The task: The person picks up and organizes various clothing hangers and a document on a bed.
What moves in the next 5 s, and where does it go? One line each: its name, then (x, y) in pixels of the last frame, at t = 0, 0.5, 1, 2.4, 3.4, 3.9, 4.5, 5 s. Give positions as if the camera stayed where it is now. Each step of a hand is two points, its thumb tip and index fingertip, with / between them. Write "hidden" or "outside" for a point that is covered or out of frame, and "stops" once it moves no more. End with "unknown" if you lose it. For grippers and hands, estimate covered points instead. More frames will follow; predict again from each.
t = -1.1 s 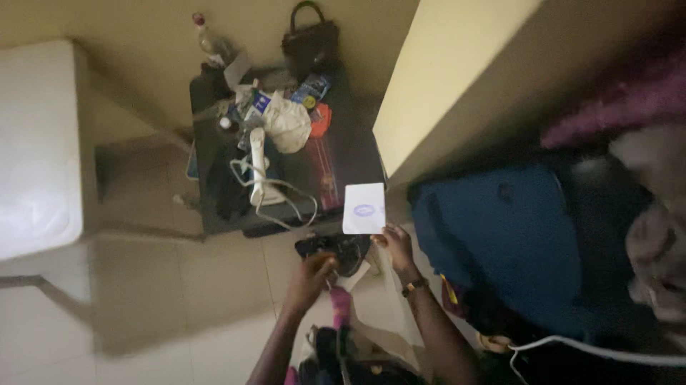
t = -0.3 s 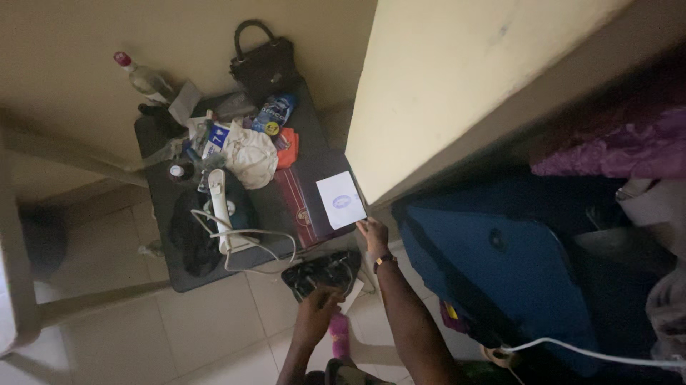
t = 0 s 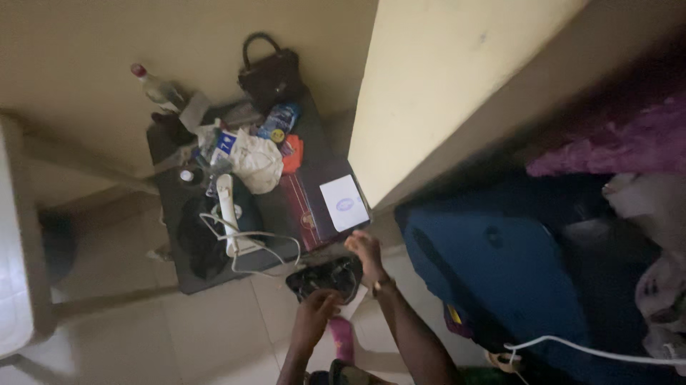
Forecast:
left hand: (331, 296)/(335, 295) (287, 320)/(303, 314) outside outside outside outside outside outside
right hand: (355, 233)/(349, 231) (342, 313)/(330, 313) outside outside outside outside outside outside

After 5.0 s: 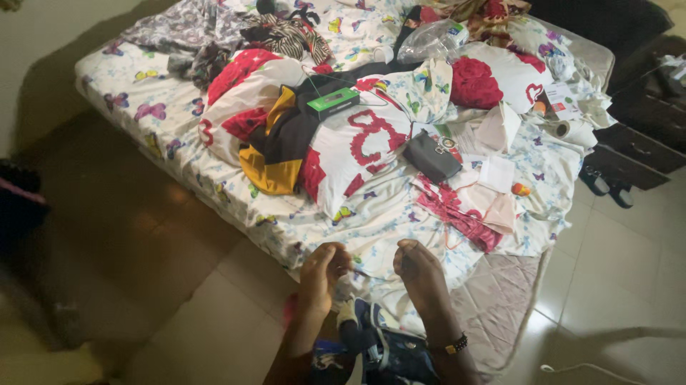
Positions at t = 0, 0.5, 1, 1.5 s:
left hand: (330, 248)/(339, 249) (285, 189)/(296, 193) (295, 166)/(304, 170) (294, 97)/(307, 86)
right hand: (410, 248)/(400, 246) (348, 213)/(341, 210) (377, 200)/(366, 193) (406, 133)/(401, 120)

